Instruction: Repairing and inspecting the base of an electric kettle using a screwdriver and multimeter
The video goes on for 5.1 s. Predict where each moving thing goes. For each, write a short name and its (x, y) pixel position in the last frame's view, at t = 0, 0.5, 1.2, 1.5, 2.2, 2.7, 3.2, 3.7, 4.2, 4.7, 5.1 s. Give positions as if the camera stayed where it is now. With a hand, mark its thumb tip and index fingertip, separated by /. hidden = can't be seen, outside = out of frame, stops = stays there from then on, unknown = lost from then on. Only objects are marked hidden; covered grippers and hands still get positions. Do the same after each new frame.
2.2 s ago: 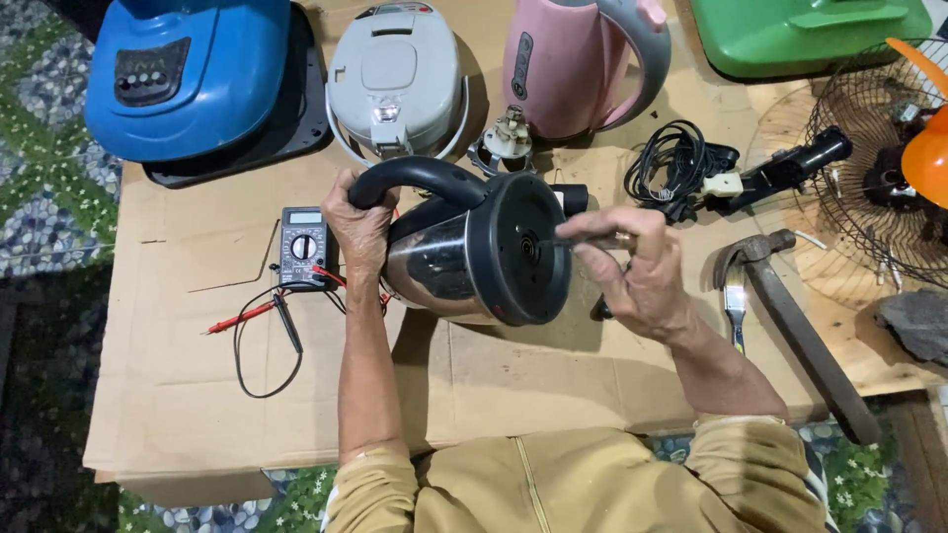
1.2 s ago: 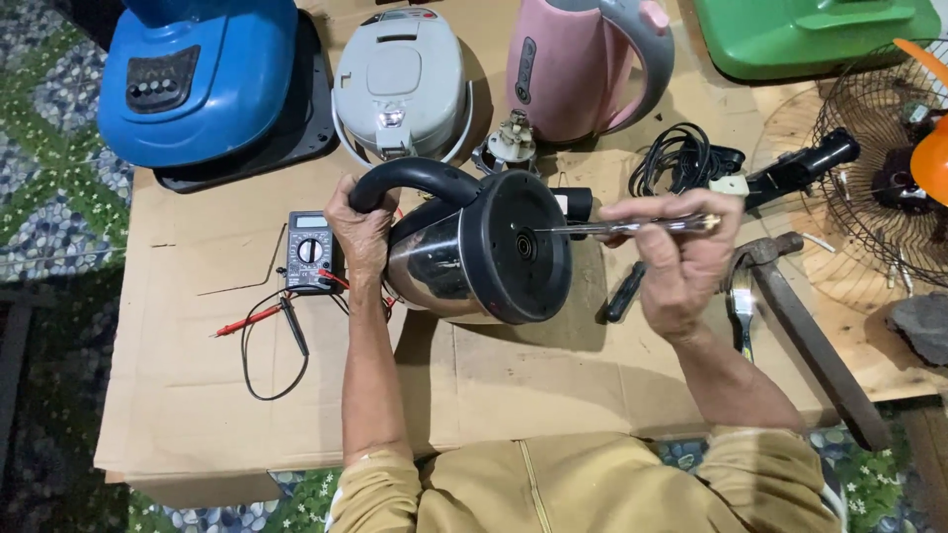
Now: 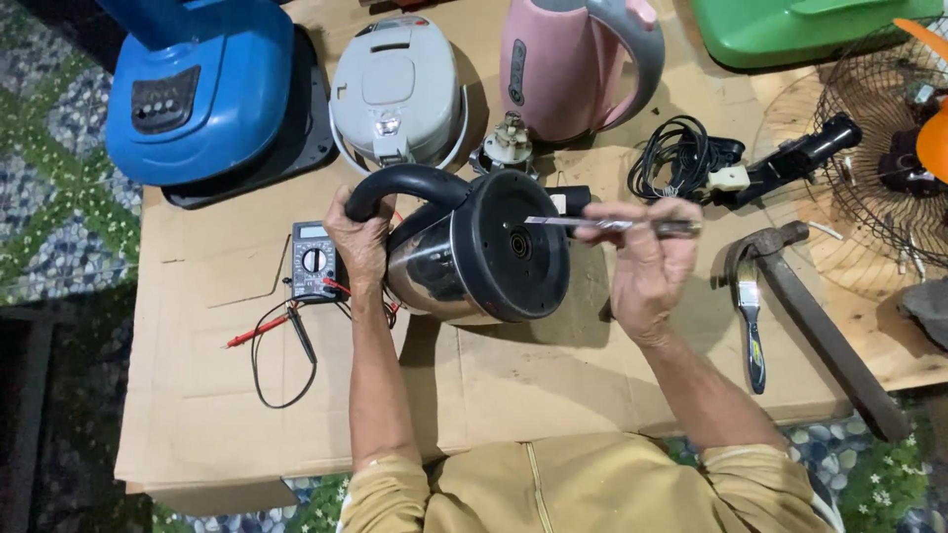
right hand: (634, 223)/(644, 216) (626, 231)/(638, 221) (615, 224)/(618, 213) (599, 226)/(631, 192) (622, 231)/(642, 183) (618, 227)/(634, 194) (637, 230)/(652, 205) (630, 227)/(639, 205) (632, 228)/(645, 206) (632, 231)/(646, 212) (634, 232)/(647, 215)

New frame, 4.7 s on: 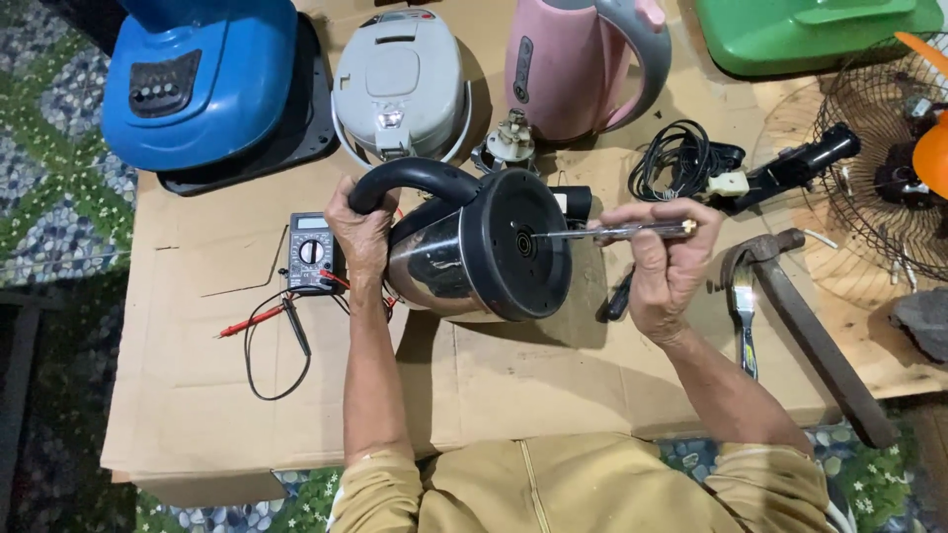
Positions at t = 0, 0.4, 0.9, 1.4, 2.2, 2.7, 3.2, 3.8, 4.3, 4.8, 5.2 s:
clear-handled tester screwdriver: (619, 231) (617, 232) (613, 238) (607, 234) (622, 237) (606, 232) (600, 230) (606, 243) (602, 243) (595, 239) (595, 230)
right hand: (634, 228)/(648, 209) (635, 229)/(649, 212) (629, 235)/(641, 215) (628, 229)/(640, 213) (638, 235)/(653, 220) (624, 230)/(639, 216) (618, 229)/(631, 215) (619, 239)/(633, 228) (621, 239)/(635, 226) (616, 234)/(629, 222) (617, 226)/(633, 216)

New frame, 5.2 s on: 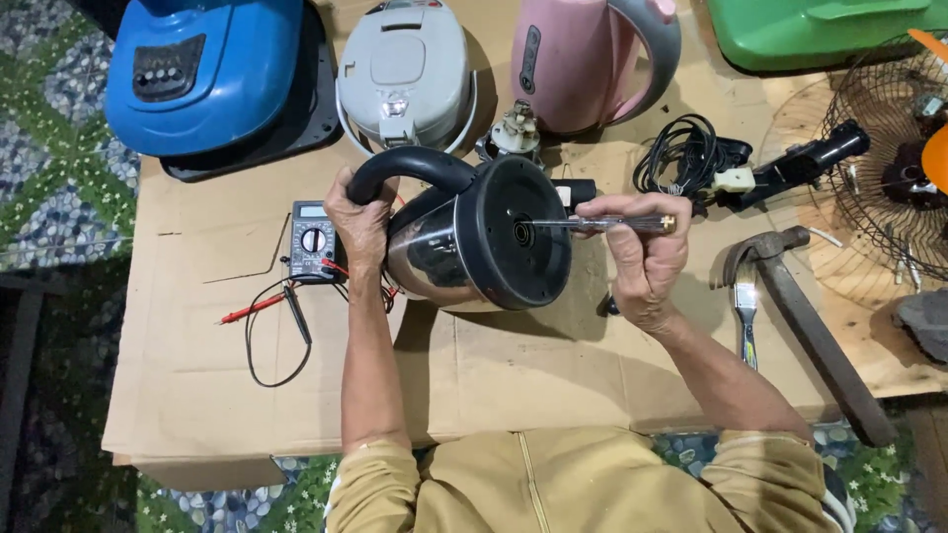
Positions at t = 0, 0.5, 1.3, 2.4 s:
stainless steel kettle with black handle and base: (468, 232) (468, 233) (469, 235) (432, 252)
clear-handled tester screwdriver: (601, 224) (612, 228) (623, 238) (763, 246)
left hand: (392, 171)/(374, 181) (396, 170)/(376, 183) (394, 175)/(376, 183) (382, 187)/(391, 173)
right hand: (624, 219)/(641, 209) (629, 223)/(643, 214) (629, 234)/(643, 223) (804, 241)/(808, 237)

